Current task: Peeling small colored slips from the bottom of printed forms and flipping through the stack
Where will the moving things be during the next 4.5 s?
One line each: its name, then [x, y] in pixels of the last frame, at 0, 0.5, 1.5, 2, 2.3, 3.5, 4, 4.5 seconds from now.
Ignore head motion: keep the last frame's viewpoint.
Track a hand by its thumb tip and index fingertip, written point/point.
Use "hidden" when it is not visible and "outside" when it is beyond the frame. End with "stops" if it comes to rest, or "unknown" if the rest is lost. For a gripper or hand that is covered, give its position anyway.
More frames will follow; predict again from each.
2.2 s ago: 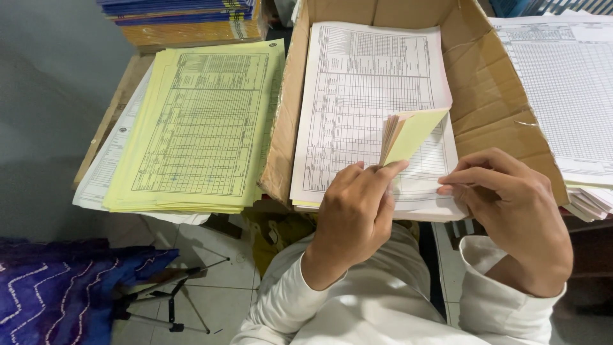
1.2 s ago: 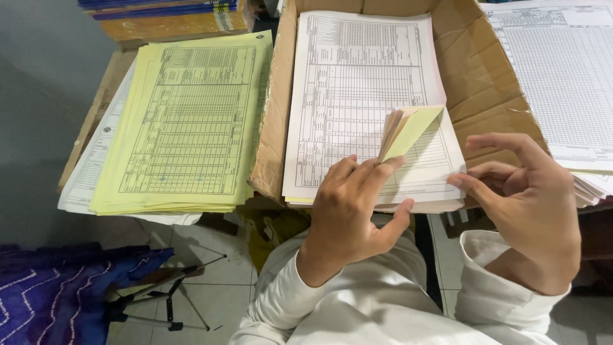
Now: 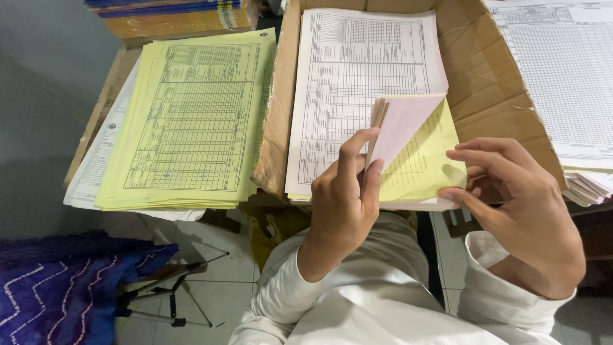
bundle of printed grid forms: [368, 105] [369, 105] [370, 103] [361, 104] [353, 100] [405, 63] outside outside
left hand: [375, 160]/[374, 135] [383, 163]/[384, 139] [357, 157]/[365, 125] [378, 170]/[387, 137] [360, 157]/[342, 108] [309, 62]/outside outside outside
right hand: [445, 197]/[450, 158] [419, 163]/[439, 101] [433, 190]/[427, 153] [433, 180]/[452, 103] [456, 155]/[426, 144] [470, 29]/outside outside outside

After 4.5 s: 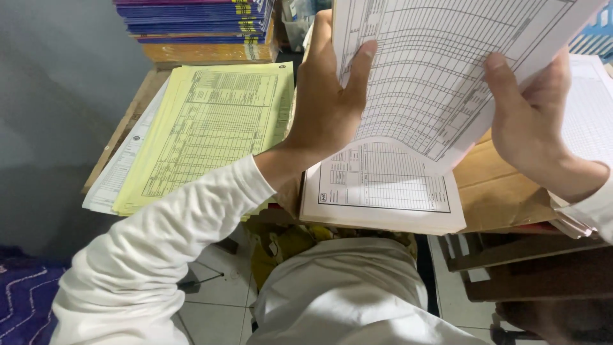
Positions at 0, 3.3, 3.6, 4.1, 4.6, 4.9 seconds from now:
bundle of printed grid forms: [445, 58] outside outside [599, 127] [570, 137] [570, 137]
left hand: [369, 42]/[363, 29] [528, 69]/[546, 53] [526, 81]/[542, 65] [515, 81]/[537, 73] [507, 80]/[549, 71] [391, 251]/[411, 222]
right hand: [496, 51]/[510, 33] outside outside outside unknown

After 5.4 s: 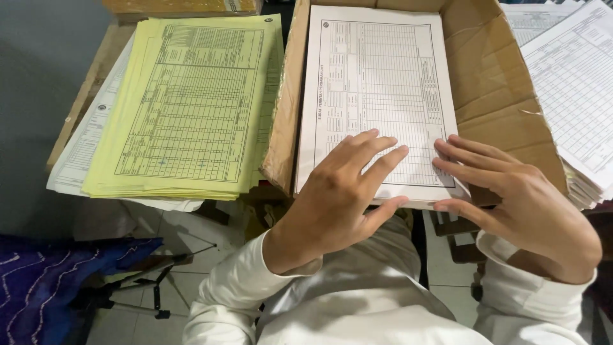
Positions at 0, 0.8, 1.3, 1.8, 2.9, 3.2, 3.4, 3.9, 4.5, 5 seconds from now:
left hand: [405, 199]/[404, 150] [404, 204]/[403, 173] [404, 207]/[401, 173] [414, 197]/[397, 165] [410, 190]/[411, 184] [410, 191]/[409, 186] [410, 192]/[408, 187] [420, 202]/[407, 190] [405, 183]/[400, 185] [398, 181]/[414, 167]
right hand: [445, 210]/[432, 161] [444, 202]/[431, 165] [448, 205]/[431, 165] [446, 185]/[425, 160] [461, 182]/[472, 159] [470, 175]/[491, 163] [465, 178]/[486, 164] [460, 192]/[468, 175] [453, 197]/[458, 192] [458, 199]/[455, 192]

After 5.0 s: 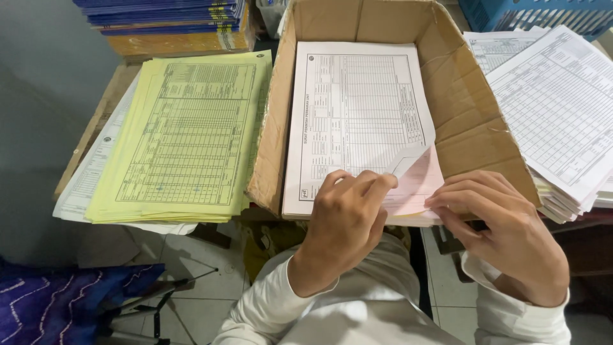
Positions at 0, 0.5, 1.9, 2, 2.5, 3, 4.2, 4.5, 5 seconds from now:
left hand: [378, 197]/[392, 184] [402, 213]/[397, 187] [415, 209]/[414, 193] [415, 202]/[409, 188] [382, 193]/[401, 182] [393, 200]/[404, 181] [392, 202]/[403, 187] [381, 196]/[409, 177] [399, 200]/[413, 182]
right hand: [437, 212]/[432, 206] [441, 219]/[442, 206] [437, 207]/[432, 191] [438, 197]/[437, 181] [446, 217]/[434, 194] [441, 204]/[431, 192] [440, 207]/[433, 197] [442, 210]/[441, 201] [451, 220]/[442, 209]

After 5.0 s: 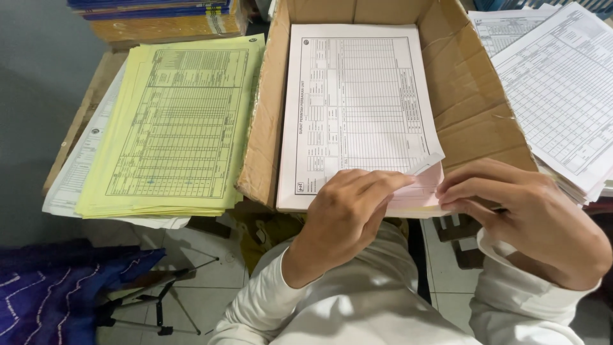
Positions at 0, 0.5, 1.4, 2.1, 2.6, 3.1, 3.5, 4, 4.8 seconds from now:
left hand: [396, 194]/[410, 176] [403, 193]/[408, 180] [363, 188]/[390, 171] [403, 209]/[393, 192] [397, 198]/[394, 195] [375, 181]/[395, 172] [391, 193]/[398, 181] [378, 187]/[398, 166] [382, 194]/[395, 174]
right hand: [451, 214]/[441, 202] [440, 197]/[435, 185] [445, 211]/[433, 202] [440, 197]/[437, 188] [445, 203]/[455, 163] [445, 210]/[436, 192] [449, 201]/[442, 187] [446, 186]/[446, 158] [442, 193]/[426, 174]

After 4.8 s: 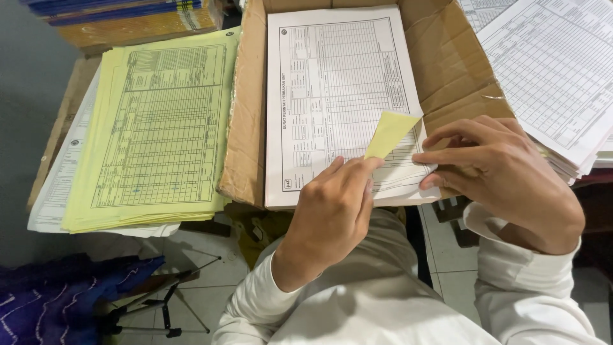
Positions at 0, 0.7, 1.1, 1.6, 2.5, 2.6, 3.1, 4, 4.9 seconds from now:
left hand: [371, 184]/[382, 164] [385, 191]/[384, 165] [385, 195]/[382, 166] [385, 195]/[383, 167] [390, 198]/[383, 169] [384, 191]/[380, 175] [379, 184]/[385, 161] stops
right hand: [433, 179]/[416, 160] [438, 172]/[414, 160] [435, 175]/[424, 143] [427, 179]/[425, 153] [433, 166]/[425, 152] [431, 159]/[427, 147] [436, 194]/[436, 160] [427, 174]/[425, 148] [432, 176]/[428, 153]

